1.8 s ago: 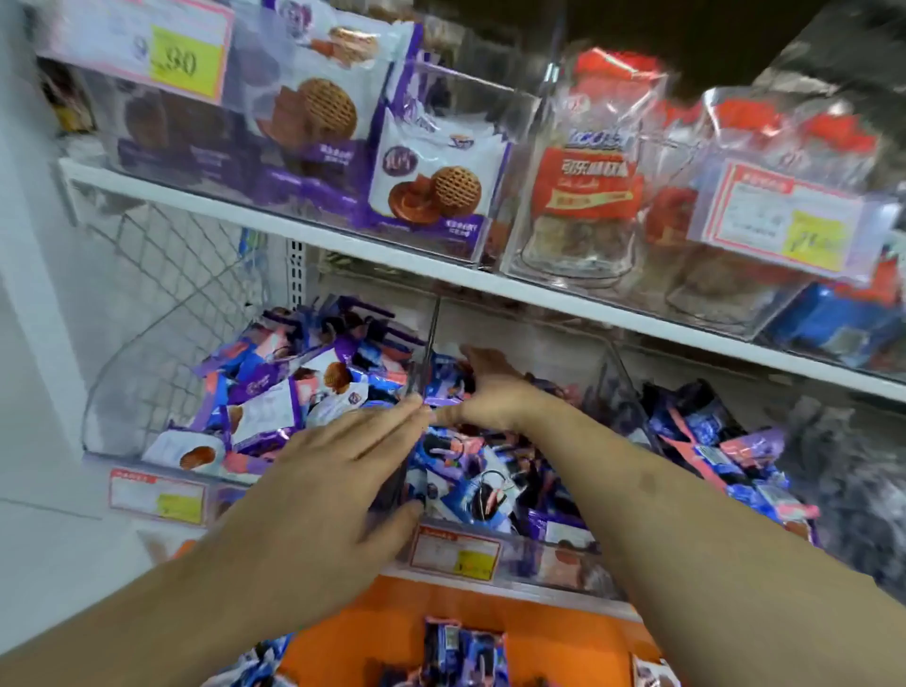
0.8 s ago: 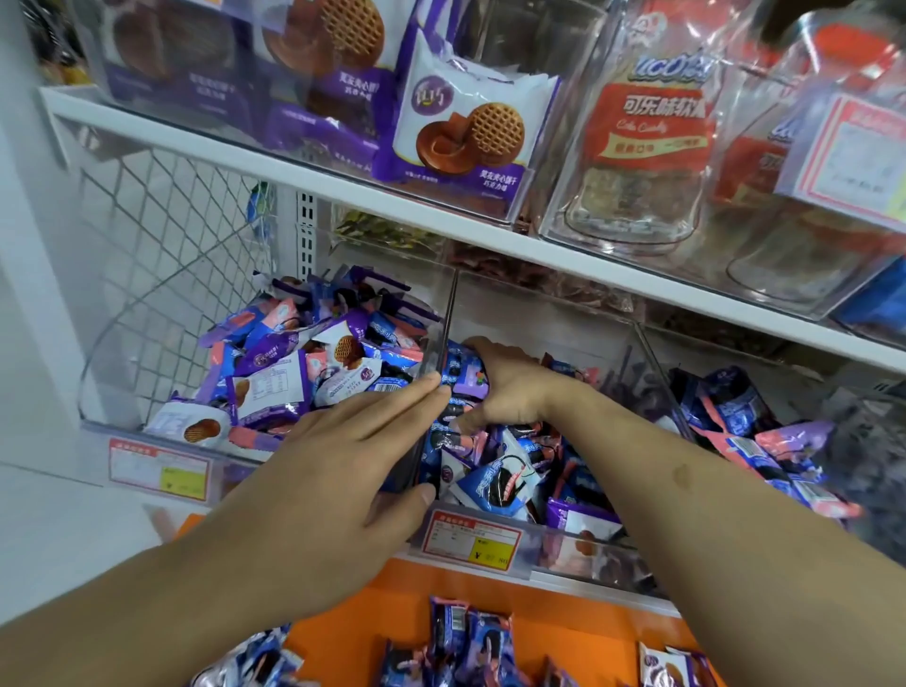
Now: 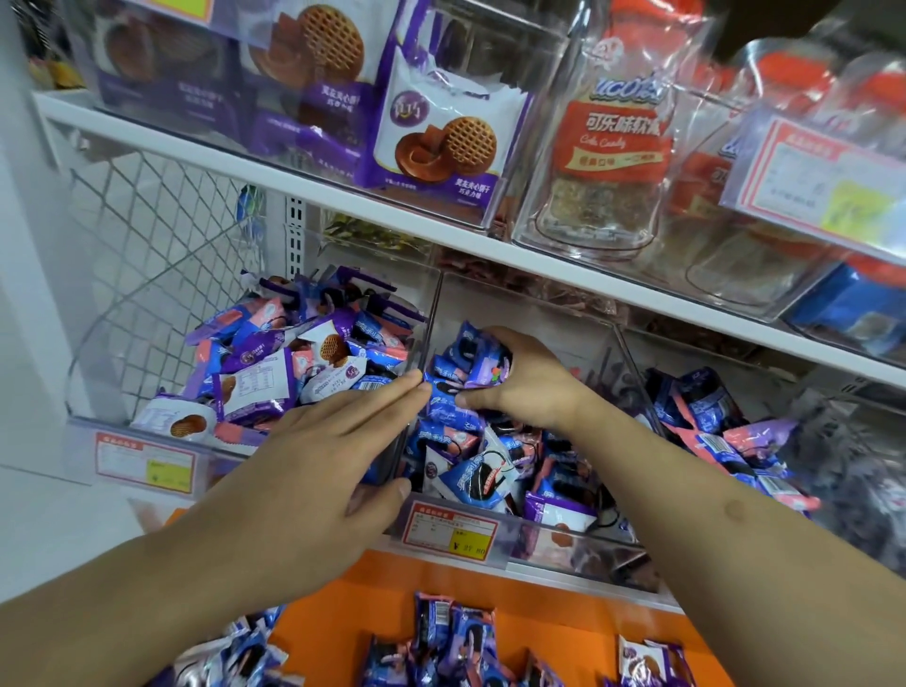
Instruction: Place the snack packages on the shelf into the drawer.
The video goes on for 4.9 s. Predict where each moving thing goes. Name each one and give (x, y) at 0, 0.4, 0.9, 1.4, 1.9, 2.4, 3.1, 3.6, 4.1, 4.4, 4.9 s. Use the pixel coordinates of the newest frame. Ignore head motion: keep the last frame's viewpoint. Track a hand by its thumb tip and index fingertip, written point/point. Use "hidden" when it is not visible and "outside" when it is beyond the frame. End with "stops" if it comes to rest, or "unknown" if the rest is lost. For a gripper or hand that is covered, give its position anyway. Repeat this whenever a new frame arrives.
bunch of blue and pink snack packets: (471, 360) (516, 357) (401, 416) (354, 424) (360, 432) (375, 450) outside hidden hidden hidden hidden
small bunch of blue and pink snack packets: hidden (453, 390) (447, 383) (444, 379) (452, 394) (520, 375) (505, 686) hidden hidden hidden hidden
left hand: (417, 477)/(435, 368) (452, 448)/(435, 344) (440, 475)/(411, 387) (382, 463)/(362, 371) (382, 476)/(364, 374) (400, 512)/(388, 404) outside outside/(480, 621) (454, 519)/(434, 369) (426, 499)/(425, 366) (427, 497)/(421, 363)
right hand: (458, 401)/(475, 345) (491, 412)/(516, 350) (416, 537)/(421, 341) (426, 419)/(447, 349) (435, 439)/(446, 376) (497, 399)/(516, 369) outside (497, 653)/(498, 606) (503, 471)/(491, 402) (432, 443)/(449, 389) (439, 447)/(449, 404)

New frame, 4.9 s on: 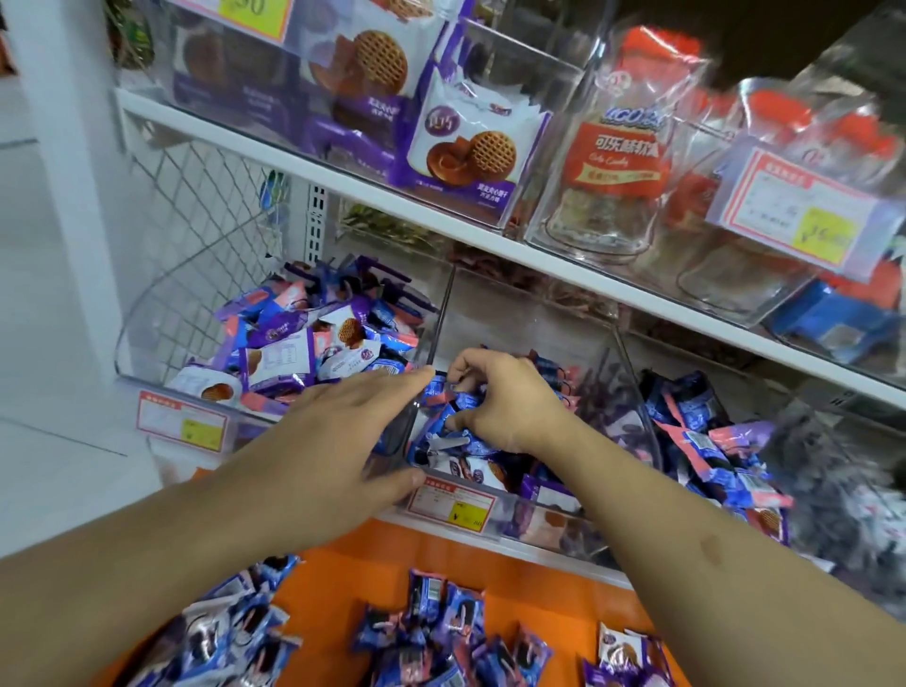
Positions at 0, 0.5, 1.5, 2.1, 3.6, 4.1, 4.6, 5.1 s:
bunch of blue and pink cookie packets: (453, 408) (544, 412) hidden hidden hidden hidden hidden hidden
blue and white cookie packet: (479, 453) (479, 453) (479, 453) (514, 444) hidden hidden hidden hidden
pair of purple and white wafer packets: hidden hidden hidden (438, 451) (446, 443) (496, 423) outside outside
left hand: (433, 466)/(434, 346) (506, 482)/(489, 364) (439, 539)/(451, 382) (416, 521)/(440, 374) (407, 506)/(434, 378) (431, 505)/(448, 373) outside outside
right hand: (443, 428)/(454, 389) (564, 413)/(574, 381) (512, 508)/(505, 489) (511, 466)/(542, 440) (488, 478)/(434, 444) (520, 407)/(529, 402) (734, 680)/(758, 671) outside

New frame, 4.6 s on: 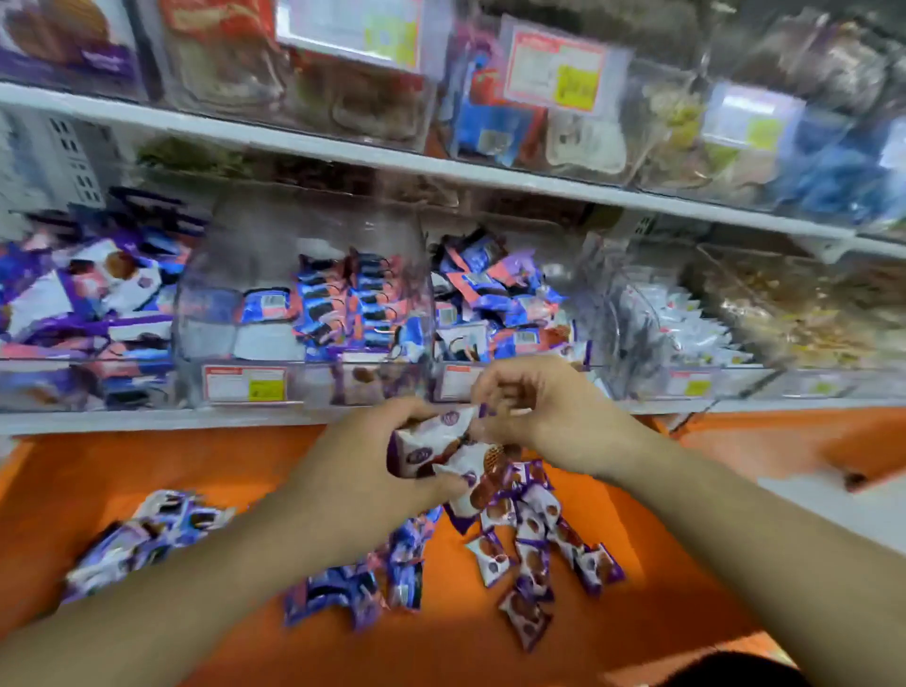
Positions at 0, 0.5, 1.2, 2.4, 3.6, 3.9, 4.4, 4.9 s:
pair of purple and white wafer packets: (453, 458) (569, 509) hidden hidden hidden hidden hidden hidden
purple and white wafer packet: (362, 377) (362, 377) hidden (339, 308) (151, 427) (462, 455) (536, 526) hidden
blue and white cookie packet: (411, 339) (411, 339) (411, 339) (372, 267) hidden hidden hidden hidden
left hand: (475, 485)/(458, 429) (548, 539)/(529, 477) (386, 365)/(385, 323) (346, 275)/(344, 259) (149, 375)/(153, 357) (326, 440)/(337, 394) (340, 407)/(348, 370) (213, 330)/(193, 243)
right hand: (471, 432)/(485, 419) (582, 522)/(582, 496) (441, 342)/(430, 290) (405, 307)/(418, 247) (188, 472)/(194, 399) (480, 480)/(467, 428) (507, 467)/(485, 410) (309, 336)/(304, 242)

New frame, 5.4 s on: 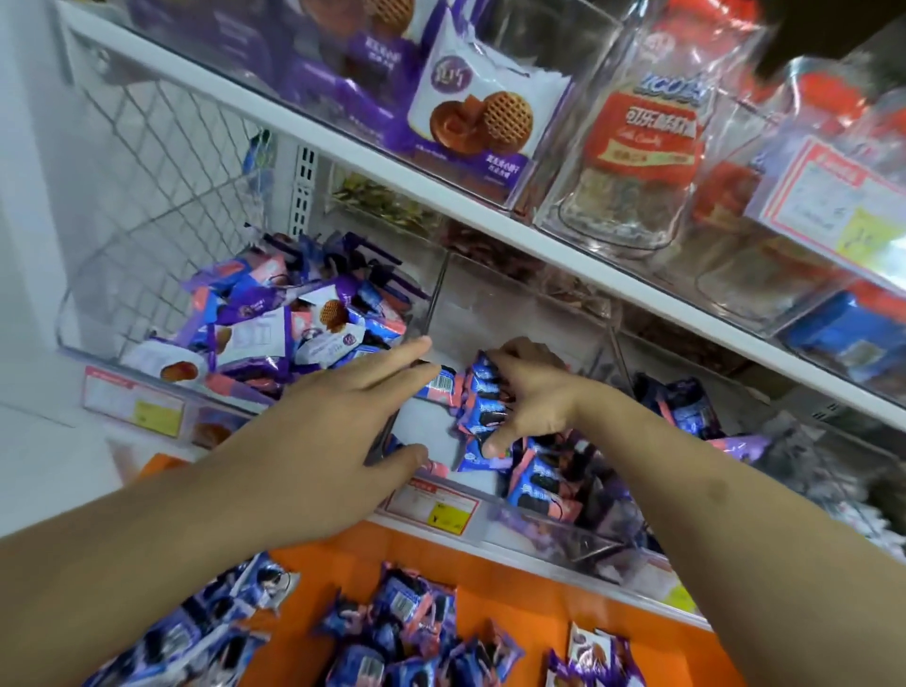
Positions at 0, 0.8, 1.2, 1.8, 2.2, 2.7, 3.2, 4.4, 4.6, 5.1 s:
handful of blue and pink snack packets: (484, 407) (463, 391) (488, 374) (462, 632) (423, 641) hidden hidden hidden hidden hidden
few blue and pink snack packets: hidden hidden (443, 427) (443, 427) (443, 427) (443, 427) (440, 400) (426, 653) hidden hidden
blue and pink cookie packet: hidden hidden hidden hidden hidden hidden hidden (468, 474) (468, 474) (500, 464)
left hand: (431, 441)/(440, 345) (429, 449)/(444, 355) (429, 450)/(445, 354) (420, 479)/(434, 368) (424, 480)/(436, 370) (424, 462)/(445, 368) (418, 453)/(445, 369) (415, 467)/(439, 381) stops
right hand: (483, 455)/(486, 357) (464, 440)/(465, 381) (485, 404)/(491, 368) outside/(464, 629) outside/(425, 597) (436, 451)/(445, 346) (417, 431)/(431, 397) (404, 675)/(387, 591) (501, 454)/(485, 433) (437, 460)/(407, 452)

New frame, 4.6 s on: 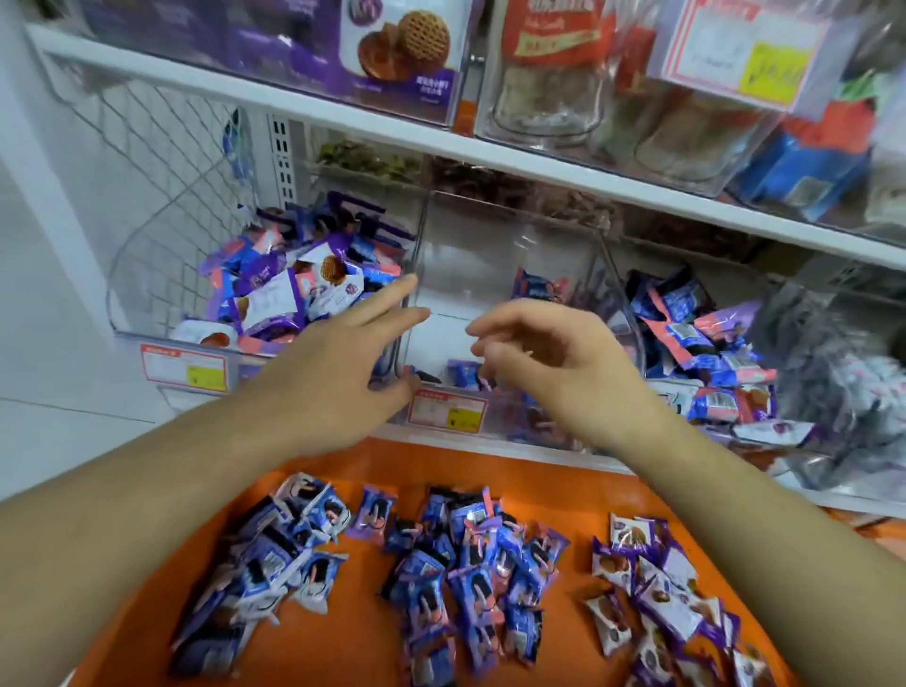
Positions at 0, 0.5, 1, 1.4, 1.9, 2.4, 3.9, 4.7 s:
blue and pink cookie packet: (423, 377) (429, 376) (481, 300) (476, 425) hidden hidden hidden hidden
blue and pink cookie packet: (469, 374) (499, 364) (526, 355) (550, 502) hidden hidden hidden hidden
stack of blue and pink snack packets: (539, 289) (539, 289) (539, 289) (539, 289) (539, 289) (546, 307) (558, 477) hidden
left hand: (422, 377)/(432, 299) (420, 373)/(433, 298) (439, 359)/(434, 280) (494, 408)/(490, 405) (546, 461)/(544, 423) (566, 345)/(542, 266) (586, 532)/(581, 451) (646, 448)/(644, 420)
right hand: (493, 350)/(475, 335) (452, 380)/(423, 377) (501, 327)/(500, 289) (548, 461)/(557, 408) (613, 434)/(611, 376) (647, 384)/(645, 337) (672, 393)/(650, 340) (666, 388)/(644, 342)

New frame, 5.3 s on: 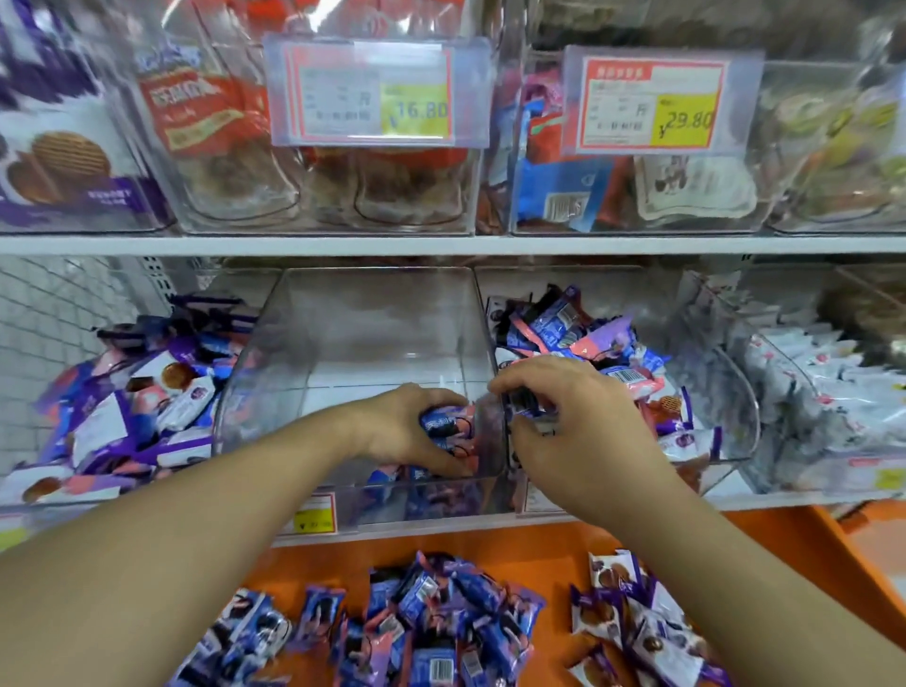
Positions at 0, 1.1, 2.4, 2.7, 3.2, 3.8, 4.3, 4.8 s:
cluster of blue and pink snack packets: (449, 432) (382, 518) hidden hidden hidden hidden hidden hidden
blue and pink cookie packet: hidden hidden (356, 464) (351, 425) (411, 639) hidden hidden hidden
pile of blue and pink snack packets: (436, 626) (436, 626) (436, 626) (436, 626) (436, 626) (422, 674) (425, 673) (422, 685)
left hand: (468, 478)/(470, 408) (414, 594)/(413, 490) (263, 550)/(246, 391) (261, 527)/(250, 391) (284, 635)/(317, 517) (342, 679)/(318, 581) outside/(343, 598) outside/(344, 619)
right hand: (523, 427)/(494, 388) (514, 482)/(475, 425) (367, 464)/(340, 434) (370, 420)/(366, 428) (414, 641)/(409, 617) (447, 657)/(454, 594) (442, 664)/(452, 584) (456, 679)/(446, 597)

